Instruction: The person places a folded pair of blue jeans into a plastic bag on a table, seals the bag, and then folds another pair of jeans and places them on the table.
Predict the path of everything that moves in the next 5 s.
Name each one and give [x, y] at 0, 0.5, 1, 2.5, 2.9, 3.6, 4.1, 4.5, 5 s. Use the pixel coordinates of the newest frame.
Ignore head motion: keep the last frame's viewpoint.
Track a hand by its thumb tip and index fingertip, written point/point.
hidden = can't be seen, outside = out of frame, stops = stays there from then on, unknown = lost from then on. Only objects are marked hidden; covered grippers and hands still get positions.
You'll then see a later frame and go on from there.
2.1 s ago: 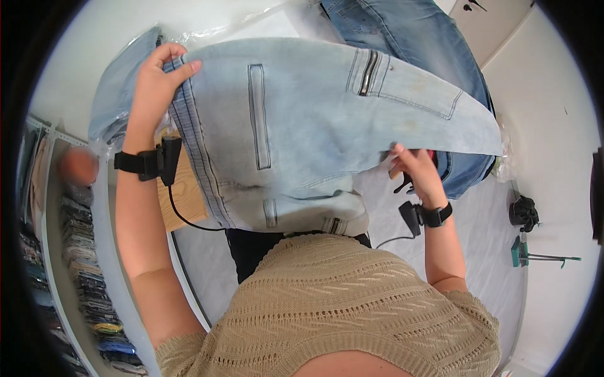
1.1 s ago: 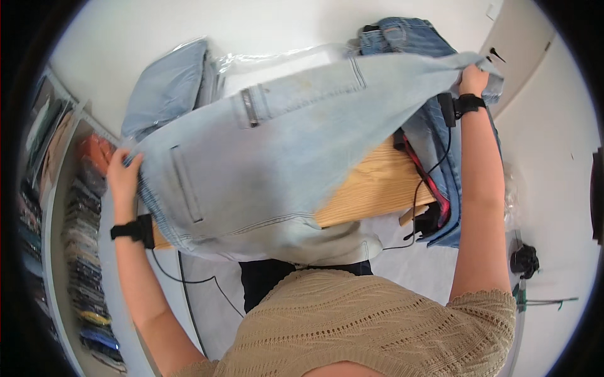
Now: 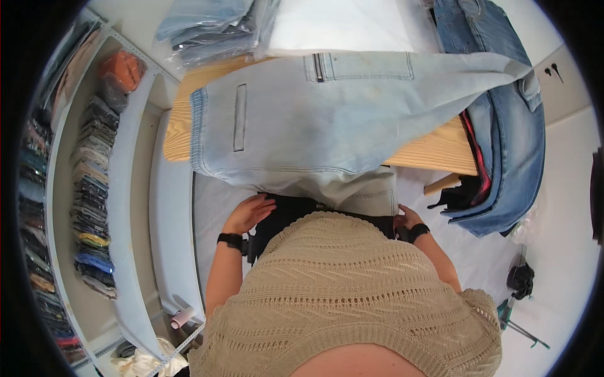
light blue cargo jogger jeans: [344, 113] [339, 112] [335, 183] [360, 120] [381, 95] [392, 111] [393, 111] [405, 114] [407, 110]
left hand: [260, 196]/[267, 195] [262, 173]/[266, 170] [209, 202]/[217, 187] [232, 141]/[228, 109] [252, 137]/[254, 89] outside/[333, 2] unknown
right hand: [398, 199]/[391, 212] [422, 192]/[419, 199] [485, 205]/[480, 183] [449, 189]/[448, 184] [557, 168]/[552, 142] [526, 107]/[523, 106] [560, 94]/[556, 91] [547, 100]/[552, 95] unknown

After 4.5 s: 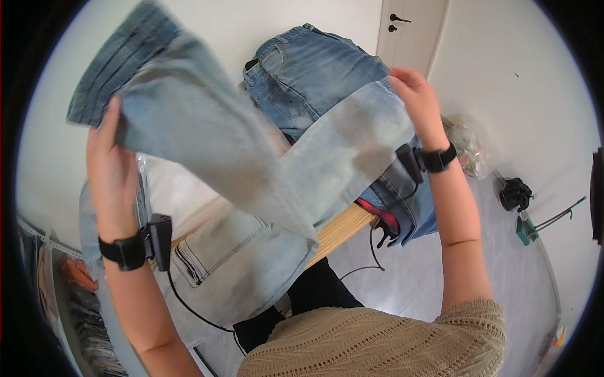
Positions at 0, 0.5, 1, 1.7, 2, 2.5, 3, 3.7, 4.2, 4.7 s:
light blue cargo jogger jeans: [260, 250] [244, 256] [260, 240] [238, 260] [241, 259] [237, 264] [237, 253] [224, 257] [233, 260] [233, 260]
left hand: [112, 100]/[121, 88] [209, 136]/[198, 87] [151, 314]/[142, 296] [141, 299]/[130, 284] [148, 302]/[140, 290] [139, 320]/[132, 306] [137, 289]/[130, 281] [124, 295]/[118, 287] [118, 293]/[107, 282] [246, 300]/[242, 290]
right hand: [390, 83]/[396, 67] [321, 41]/[342, 16] [404, 97]/[409, 99] [408, 89]/[411, 95] [410, 90]/[411, 95] [415, 91]/[419, 95] [416, 95]/[422, 98] [423, 83]/[425, 87] [420, 116]/[427, 110] [271, 324]/[266, 320]

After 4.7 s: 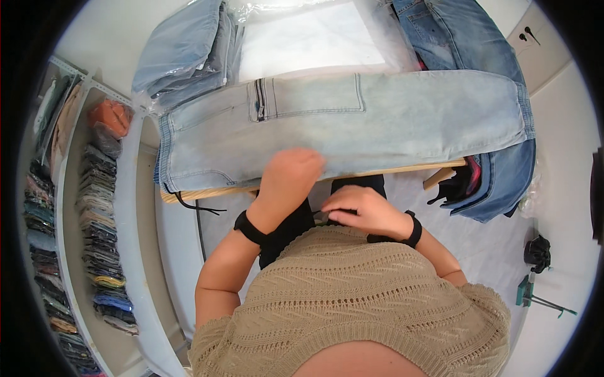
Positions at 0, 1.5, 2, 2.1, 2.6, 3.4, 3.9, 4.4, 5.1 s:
light blue cargo jogger jeans: [316, 129] [313, 139] [319, 137] [317, 137] [325, 135] [329, 138] [326, 136] [320, 139] [320, 123]
left hand: [319, 174]/[322, 160] [252, 197]/[270, 167] [264, 195]/[277, 168] [267, 198]/[282, 170] [269, 208]/[285, 174] [257, 198]/[276, 168] [258, 200]/[276, 168] [254, 194]/[265, 166] [240, 159]/[238, 159]
right hand: [334, 211]/[329, 205] [356, 182]/[334, 157] [400, 178]/[382, 151] [394, 137]/[382, 116] [331, 92]/[338, 73] [508, 108]/[513, 90] [517, 88]/[518, 80] [352, 192]/[340, 173] [395, 147]/[396, 139]

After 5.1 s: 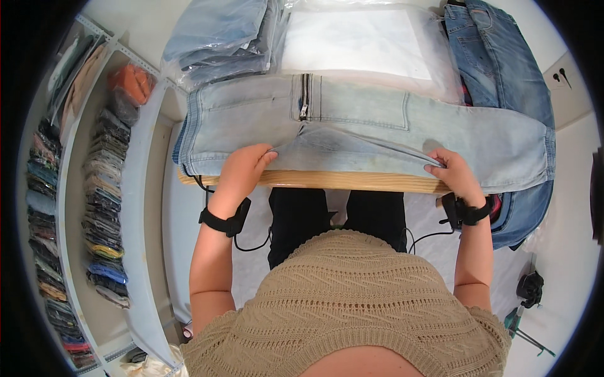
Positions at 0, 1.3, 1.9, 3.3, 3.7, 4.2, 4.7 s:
light blue cargo jogger jeans: [359, 130] [347, 124] [350, 124] [349, 131] [349, 129] [359, 133] [364, 135]
left hand: [273, 154]/[270, 152] [185, 166]/[187, 147] [182, 160]/[176, 159] [185, 163]/[183, 150] [245, 173]/[242, 147] [323, 162]/[324, 139] [314, 166]/[317, 143]
right hand: [428, 169]/[430, 161] [343, 139]/[354, 138] [346, 140]/[354, 134] [346, 140]/[354, 136] [344, 139]/[354, 140] [403, 158]/[413, 161] [536, 183]/[532, 183]

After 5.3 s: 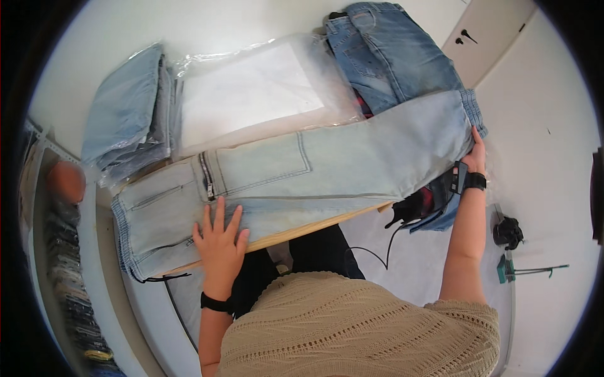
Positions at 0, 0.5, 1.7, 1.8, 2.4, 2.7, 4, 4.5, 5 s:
light blue cargo jogger jeans: [269, 188] [268, 190] [244, 195] [243, 197] [250, 195] [264, 193] [247, 196] [240, 196] [232, 195]
right hand: [473, 124]/[463, 119] [418, 118]/[421, 104] [278, 221]/[266, 188] [277, 221]/[265, 188] [297, 200]/[296, 172] [455, 123]/[445, 117] [298, 217]/[287, 181] [261, 235]/[251, 206] [261, 233]/[251, 211]

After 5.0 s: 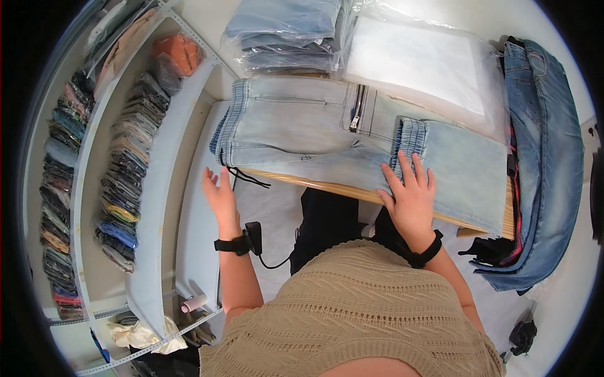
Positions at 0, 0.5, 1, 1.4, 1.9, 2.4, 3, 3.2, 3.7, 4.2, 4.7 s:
light blue cargo jogger jeans: [377, 139] [375, 136] [376, 138] [381, 139] [383, 139] [384, 138] [383, 139] [381, 138] [382, 142] [464, 155] [458, 158]
left hand: [224, 166]/[208, 163] [225, 137]/[223, 135] [225, 158]/[238, 132] [229, 158]/[242, 137] [237, 164]/[226, 134] [222, 150]/[217, 133] [224, 167]/[233, 172] [224, 154]/[236, 156] [217, 120]/[230, 109] [480, 229]/[497, 202] [407, 212]/[421, 203]
right hand: [383, 188]/[387, 164] [383, 188]/[388, 164] [385, 187]/[390, 165] [397, 187]/[401, 167] unknown

